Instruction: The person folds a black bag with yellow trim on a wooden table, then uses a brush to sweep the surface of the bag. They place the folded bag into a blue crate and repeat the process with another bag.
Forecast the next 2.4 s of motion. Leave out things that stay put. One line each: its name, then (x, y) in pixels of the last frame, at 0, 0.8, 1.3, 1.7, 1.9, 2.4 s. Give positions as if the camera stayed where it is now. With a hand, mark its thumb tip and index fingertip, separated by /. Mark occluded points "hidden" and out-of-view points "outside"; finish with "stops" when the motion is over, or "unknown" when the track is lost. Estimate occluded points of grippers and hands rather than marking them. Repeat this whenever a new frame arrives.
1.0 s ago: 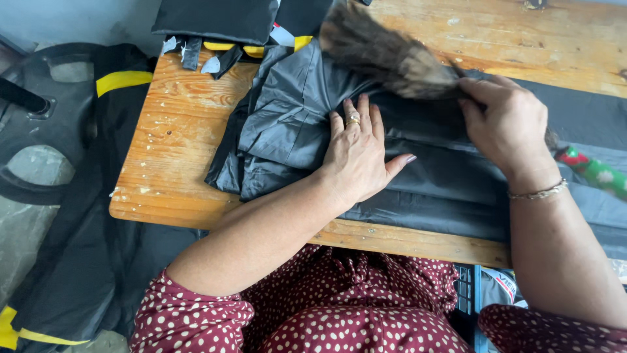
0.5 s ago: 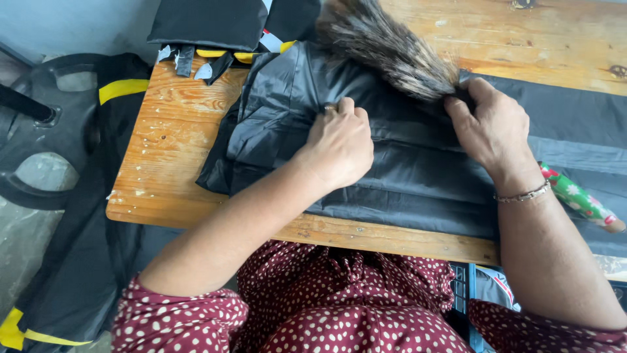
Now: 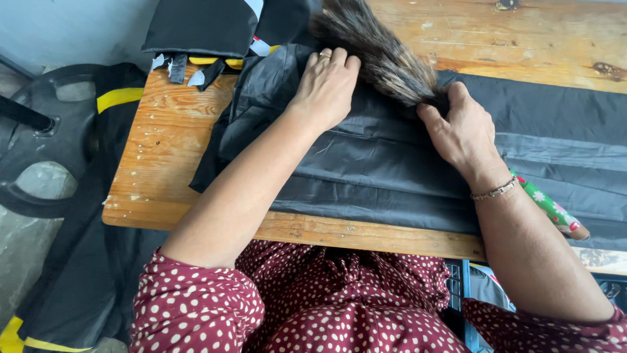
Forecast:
feather duster with green patterned handle: (433, 101) (430, 103) (430, 101) (439, 90) (475, 83) (460, 120)
left hand: (337, 90)/(350, 78) (340, 103)/(294, 73) (344, 99)/(299, 63) (367, 117)/(343, 80) stops
right hand: (425, 112)/(441, 104) (422, 111)/(441, 110) (422, 109)/(444, 114) (438, 107)/(452, 98) (470, 92)/(495, 86) (464, 123)/(482, 104)

